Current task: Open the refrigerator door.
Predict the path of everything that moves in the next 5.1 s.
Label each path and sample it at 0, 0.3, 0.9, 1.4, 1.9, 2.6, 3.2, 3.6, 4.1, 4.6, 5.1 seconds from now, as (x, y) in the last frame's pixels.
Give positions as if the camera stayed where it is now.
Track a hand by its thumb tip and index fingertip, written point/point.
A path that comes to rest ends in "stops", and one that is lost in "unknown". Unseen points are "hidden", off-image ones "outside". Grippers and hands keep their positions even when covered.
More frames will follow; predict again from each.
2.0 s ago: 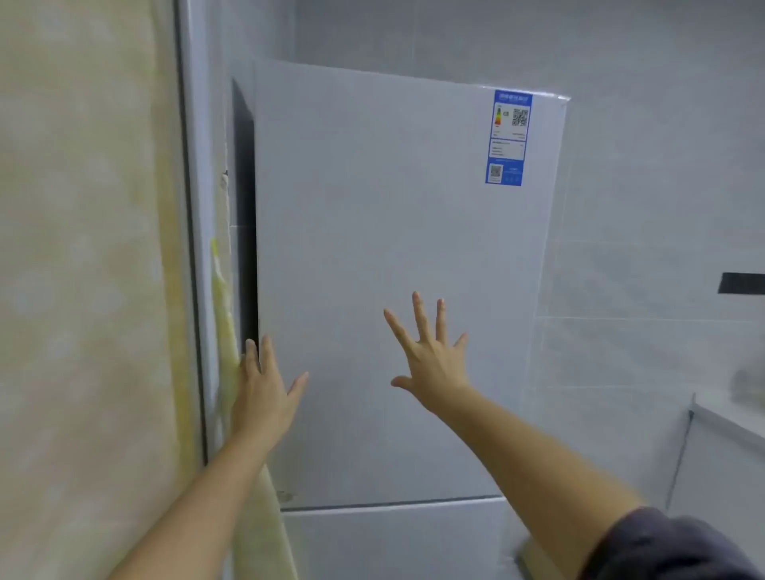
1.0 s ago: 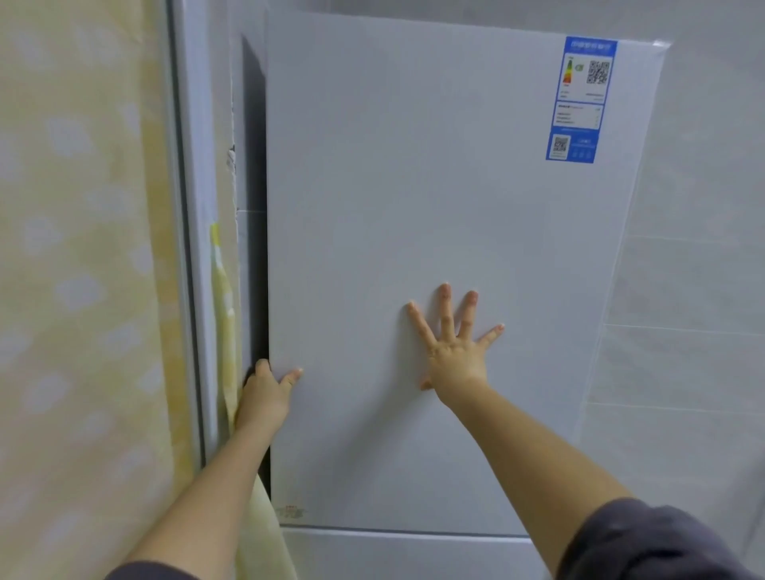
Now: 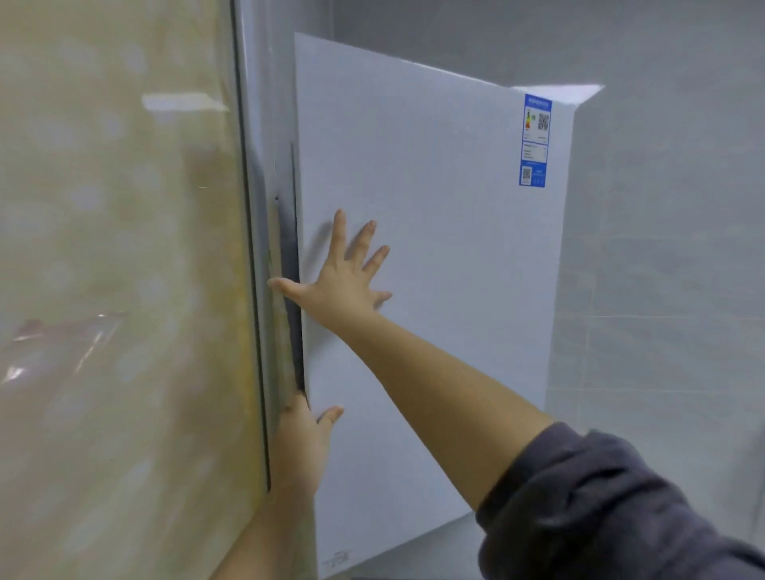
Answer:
white refrigerator door: (436, 293) (455, 301) (523, 329) (606, 352) (680, 330) (692, 335) (693, 330) (699, 322) (703, 316) (716, 316) (717, 315)
left hand: (338, 402)/(311, 412) (361, 431)/(330, 444) (395, 464)/(409, 430) (495, 535)/(525, 529) (744, 564)/(673, 575) outside/(746, 520) outside (714, 444)/(691, 440) (695, 433)/(664, 432) (640, 412)/(622, 418) (658, 422)/(640, 390)
right hand: (272, 281)/(343, 212) (321, 310)/(368, 219) (466, 339)/(523, 215) outside outside outside outside outside outside outside outside

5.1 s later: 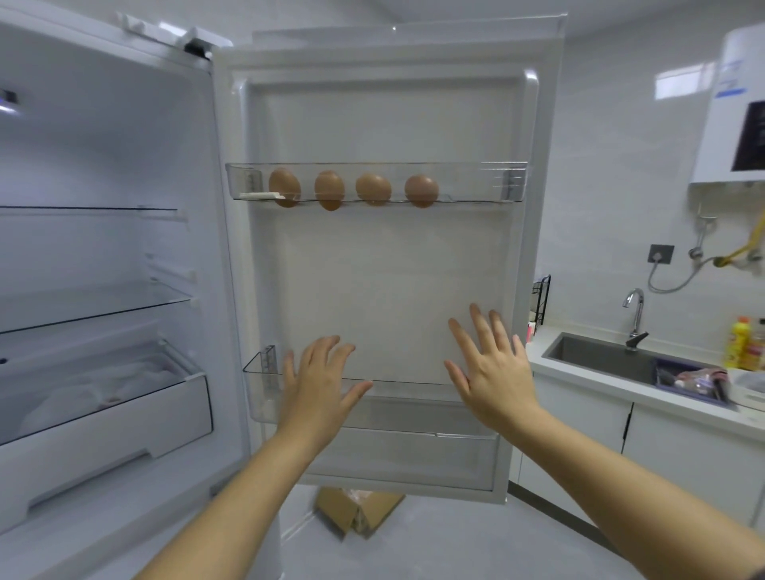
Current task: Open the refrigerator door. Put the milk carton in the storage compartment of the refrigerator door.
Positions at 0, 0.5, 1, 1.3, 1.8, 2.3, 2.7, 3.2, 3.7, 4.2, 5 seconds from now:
left hand: (370, 376)/(350, 350) (480, 390)/(446, 334) outside outside unknown
right hand: (448, 361)/(455, 332) (537, 379)/(551, 331) outside outside unknown

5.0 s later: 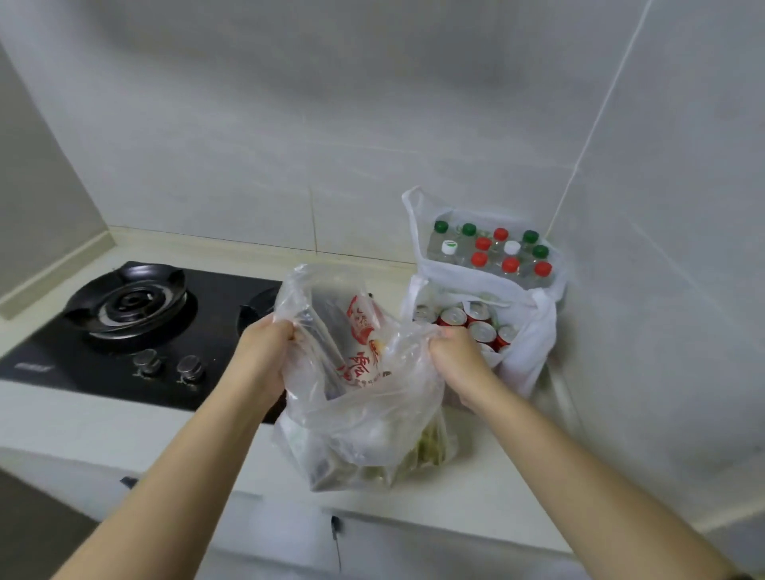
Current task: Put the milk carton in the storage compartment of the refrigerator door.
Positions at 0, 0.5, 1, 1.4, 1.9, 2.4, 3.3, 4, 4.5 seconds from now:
clear plastic bag with red print: (362, 395) (439, 398) (432, 417) (429, 423) (415, 438) stops
small white and green milk carton: hidden hidden hidden (411, 438) (411, 438) (411, 438) (403, 443) (399, 425) (224, 327)
small white and green milk carton: hidden hidden hidden (435, 426) (435, 426) (435, 426) (436, 423) (437, 409) (305, 312)
left hand: (293, 334)/(310, 320) (369, 364)/(380, 356) (350, 385)/(358, 379) (365, 381)/(344, 342) (350, 473)/(378, 383) (369, 425)/(394, 419) (368, 450)/(389, 404) (401, 442)/(405, 383) (299, 330)/(287, 255)
right hand: (432, 348)/(415, 354) (521, 382)/(504, 383) (518, 392)/(510, 399) (490, 404)/(473, 376) (468, 467)/(434, 393) (456, 442)/(410, 409) (455, 423)/(420, 399) (436, 426)/(415, 372) (307, 327)/(300, 258)

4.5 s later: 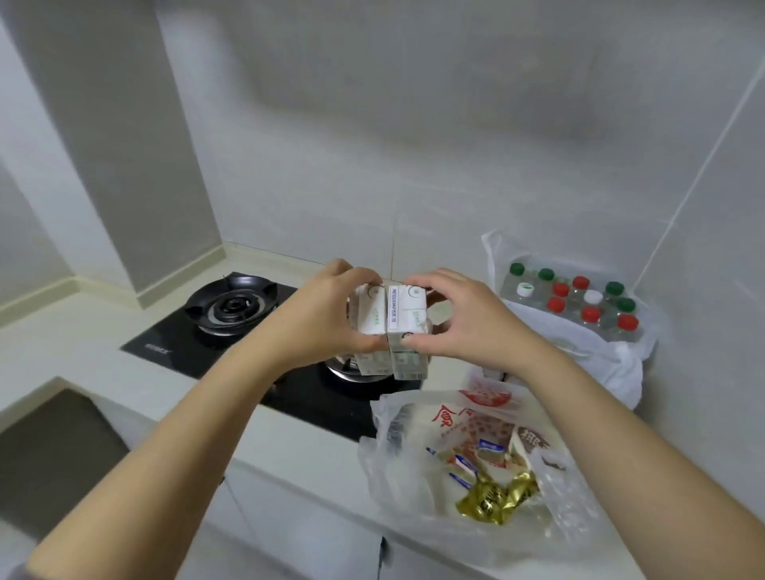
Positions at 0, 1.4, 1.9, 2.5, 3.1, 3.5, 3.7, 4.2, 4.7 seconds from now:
small white and green milk carton: (371, 325) (265, 393) (109, 449) hidden hidden hidden hidden hidden hidden
small white and green milk carton: (408, 328) (311, 387) (177, 393) outside hidden hidden hidden hidden hidden
left hand: (393, 344)/(388, 280) (283, 422)/(272, 389) (155, 469)/(90, 442) unknown
right hand: (400, 342)/(398, 283) (318, 410)/(309, 370) (184, 430)/(158, 369) outside unknown

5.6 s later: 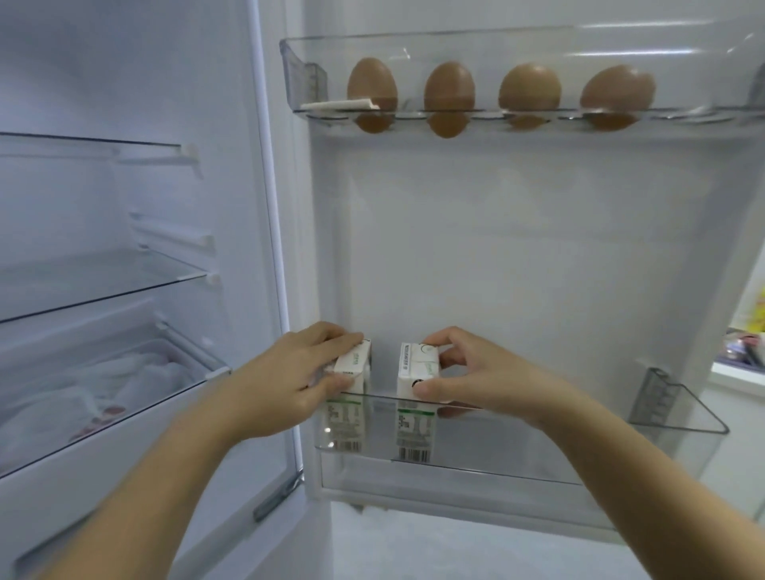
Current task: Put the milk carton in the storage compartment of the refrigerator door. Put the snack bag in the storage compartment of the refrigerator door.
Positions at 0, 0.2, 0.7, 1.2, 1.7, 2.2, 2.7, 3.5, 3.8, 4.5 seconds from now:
small white and green milk carton: (348, 397) (347, 396) (343, 396) (341, 397) (361, 367) hidden hidden hidden hidden hidden
small white and green milk carton: (417, 401) (390, 396) (382, 396) (380, 398) (394, 374) hidden hidden hidden hidden hidden
left hand: (352, 370)/(367, 330) (346, 372)/(362, 336) (333, 368)/(359, 342) (324, 376)/(353, 357) (401, 389)/(379, 340) outside/(733, 470) outside unknown
right hand: (414, 388)/(416, 354) (387, 384)/(392, 349) (376, 386)/(387, 346) (374, 385)/(387, 345) (465, 384)/(477, 324) outside unknown

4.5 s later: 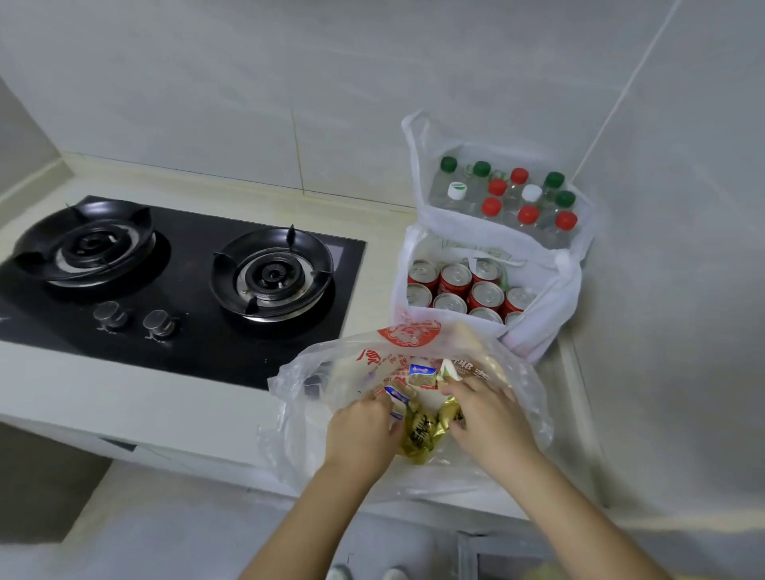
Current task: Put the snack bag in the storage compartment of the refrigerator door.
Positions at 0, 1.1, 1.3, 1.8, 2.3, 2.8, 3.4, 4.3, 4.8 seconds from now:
gold foil snack packet: (416, 433) (414, 413) (417, 404) (396, 377) (438, 393) (423, 387) (388, 348) (354, 380) (358, 369)
white and brown snack bag: (466, 373) (471, 370) (470, 373) (473, 377) (479, 382) (470, 378) (436, 339) (431, 335) (483, 338)
left hand: (400, 409)/(390, 399) (393, 384)/(400, 389) (403, 378)/(403, 387) (385, 341)/(381, 346) (444, 361)/(439, 368) (430, 366)/(429, 371) (391, 305)/(391, 308) (332, 334)/(340, 345) (338, 328)/(345, 334)
right hand: (449, 411)/(436, 380) (496, 360)/(498, 342) (506, 355)/(499, 355) (500, 349)/(505, 362) (494, 349)/(501, 359) (488, 379)/(481, 373) (448, 317)/(449, 326) (440, 289)/(454, 307) (488, 304)/(502, 313)

